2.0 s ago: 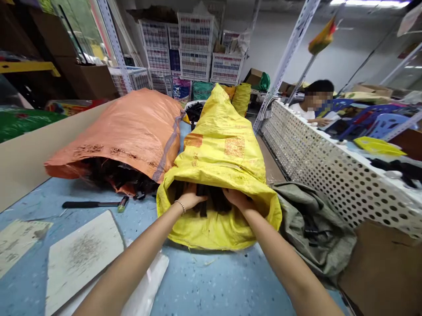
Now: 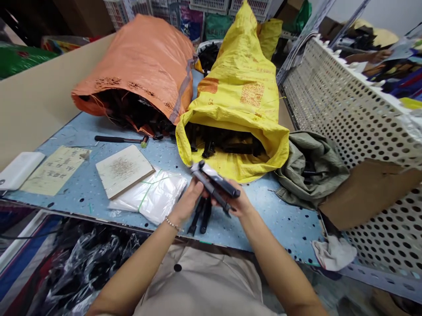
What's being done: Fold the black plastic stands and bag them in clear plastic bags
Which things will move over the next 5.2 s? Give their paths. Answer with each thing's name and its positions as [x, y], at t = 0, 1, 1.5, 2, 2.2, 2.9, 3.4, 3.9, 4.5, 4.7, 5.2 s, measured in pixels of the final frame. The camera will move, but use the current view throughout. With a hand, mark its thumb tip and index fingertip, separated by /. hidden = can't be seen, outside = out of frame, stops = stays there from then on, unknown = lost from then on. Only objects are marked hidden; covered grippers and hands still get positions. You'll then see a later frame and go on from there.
black plastic stand: [215, 185] [196, 192] [221, 218] stops
black plastic stand: hidden hidden [225, 150] [208, 184] [197, 182] [236, 219] stops
black plastic stand: hidden hidden hidden hidden hidden [213, 146] [205, 188] [192, 188] [252, 228] stops
black plastic stand: hidden hidden hidden hidden hidden hidden hidden hidden [200, 144] [200, 161] [197, 184]
left hand: [203, 185]/[208, 177] [199, 174]/[199, 185] [217, 195]/[204, 172] [217, 186]/[209, 169] [208, 176]/[203, 166] [201, 195]/[197, 186] [213, 185]/[211, 187] [195, 180]/[191, 174] [195, 198]/[194, 187] [193, 174]/[192, 165] [204, 184]/[203, 182]
right hand: [222, 177]/[209, 187] [203, 194]/[207, 197] [224, 159]/[224, 151] [218, 170]/[218, 178] [205, 201]/[209, 200] [210, 149]/[216, 144] [216, 170]/[215, 171] [195, 212]/[199, 212] [200, 145]/[198, 150] [208, 178]/[206, 173] [208, 175]/[210, 181]

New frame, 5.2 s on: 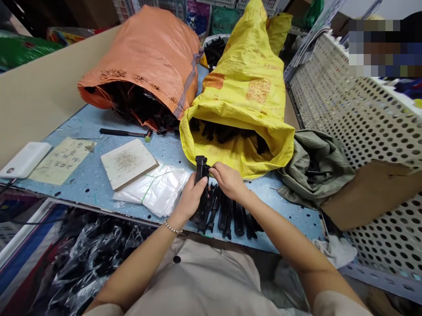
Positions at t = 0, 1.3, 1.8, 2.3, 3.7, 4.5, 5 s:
black plastic stand: [200, 178] [191, 206] [191, 210] [187, 221] [175, 181] [170, 195] hidden
clear plastic bag: hidden hidden hidden hidden [151, 192] [169, 191] hidden
left hand: [207, 179]/[207, 177] [194, 200]/[192, 197] [194, 204]/[192, 199] [185, 210]/[188, 205] [138, 192]/[141, 193] [166, 234]/[180, 208] [80, 296]/[81, 300]

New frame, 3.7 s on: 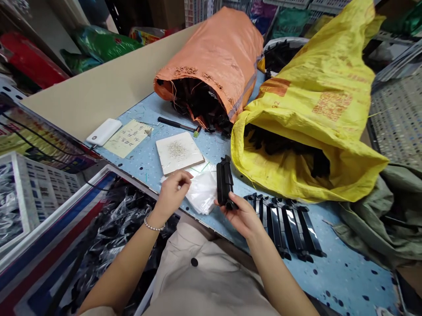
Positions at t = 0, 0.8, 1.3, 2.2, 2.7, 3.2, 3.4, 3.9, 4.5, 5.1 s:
black plastic stand: [255, 211] [255, 211] [255, 211] [240, 189] [225, 173] [224, 179] [220, 182] [219, 184] [222, 209] [155, 241]
black plastic stand: [225, 183] [219, 195] hidden hidden hidden hidden hidden hidden hidden hidden
clear plastic bag: [200, 187] [219, 192] hidden hidden hidden hidden hidden hidden hidden hidden
clear plastic bag: hidden hidden hidden [210, 192] [206, 193] [206, 194] [209, 194] [211, 196] [214, 188] [163, 236]
left hand: [189, 184]/[191, 185] [210, 233]/[232, 213] [125, 258]/[124, 261] [215, 186]/[209, 188] [209, 189]/[204, 188] [207, 187]/[199, 190] [207, 188]/[202, 192] [203, 192]/[213, 194] [200, 199]/[216, 180] [161, 242]/[170, 234]
right hand: [229, 193]/[225, 194] [223, 207]/[218, 210] [254, 210]/[239, 202] [246, 205]/[236, 199] [230, 188]/[224, 186] [234, 193]/[224, 190] [232, 196]/[221, 191] [230, 198]/[224, 195] [233, 215]/[222, 219] [249, 231]/[245, 223]

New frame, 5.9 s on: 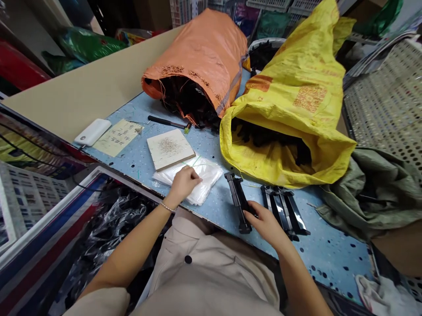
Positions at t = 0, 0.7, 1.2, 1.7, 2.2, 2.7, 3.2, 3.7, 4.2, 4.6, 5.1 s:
black plastic stand: [240, 202] [210, 169] [214, 168] [208, 164] [213, 167] [215, 186] [193, 186] hidden hidden hidden hidden
black plastic stand: [274, 207] [274, 207] [274, 207] [274, 207] [274, 207] [274, 207] [274, 207] [268, 210] [247, 194] [226, 175] [224, 173]
clear plastic bag: [202, 181] [194, 181] [198, 182] [196, 183] [196, 183] [200, 174] [189, 187] hidden hidden hidden hidden
left hand: [202, 180]/[199, 182] [191, 173]/[184, 170] [199, 180]/[195, 176] [197, 177]/[191, 177] [194, 178]/[188, 179] [186, 180]/[196, 164] [193, 231]/[207, 216] [156, 241]/[154, 247] [203, 180]/[201, 181] [200, 176]/[194, 178] [185, 176]/[185, 177]
right hand: [243, 212]/[240, 209] [212, 180]/[211, 182] [214, 180]/[210, 179] [210, 179]/[207, 178] [212, 180]/[209, 179] [219, 200]/[216, 200] [209, 216]/[204, 203] [273, 222]/[276, 215] [246, 205]/[241, 198] [226, 189]/[220, 185] [223, 183]/[222, 184]

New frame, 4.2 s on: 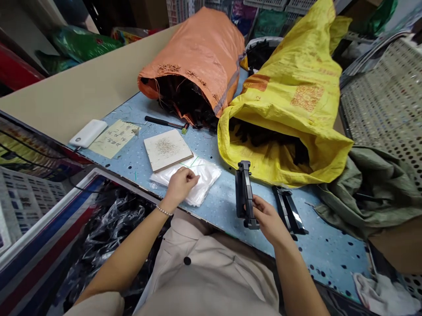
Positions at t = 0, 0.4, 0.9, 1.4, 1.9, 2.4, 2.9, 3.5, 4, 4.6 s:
black plastic stand: [245, 195] [224, 177] [222, 174] [213, 196] [197, 193] hidden hidden hidden hidden hidden
black plastic stand: [290, 211] [290, 211] [290, 211] [290, 211] [290, 211] [289, 214] [244, 195] [205, 171] [203, 200] [126, 216]
clear plastic bag: [201, 182] [197, 182] [194, 182] [202, 176] [197, 189] hidden hidden hidden hidden hidden
clear plastic bag: hidden hidden hidden hidden hidden hidden [201, 182] [191, 183] [197, 175] [139, 210]
left hand: [201, 181]/[199, 182] [198, 177]/[192, 179] [182, 177]/[183, 178] [187, 188]/[197, 166] [199, 234]/[214, 218] [149, 256]/[149, 258] [200, 178]/[196, 180] [187, 173]/[184, 173] [183, 182]/[193, 167] [160, 238]/[169, 227]
right hand: [244, 206]/[240, 199] [224, 190]/[218, 186] [220, 184]/[220, 185] [218, 210]/[212, 206] [203, 218]/[201, 205] [293, 222]/[293, 223] [244, 204]/[238, 203] [208, 180]/[205, 182] [212, 207]/[210, 211] [192, 232]/[190, 228]

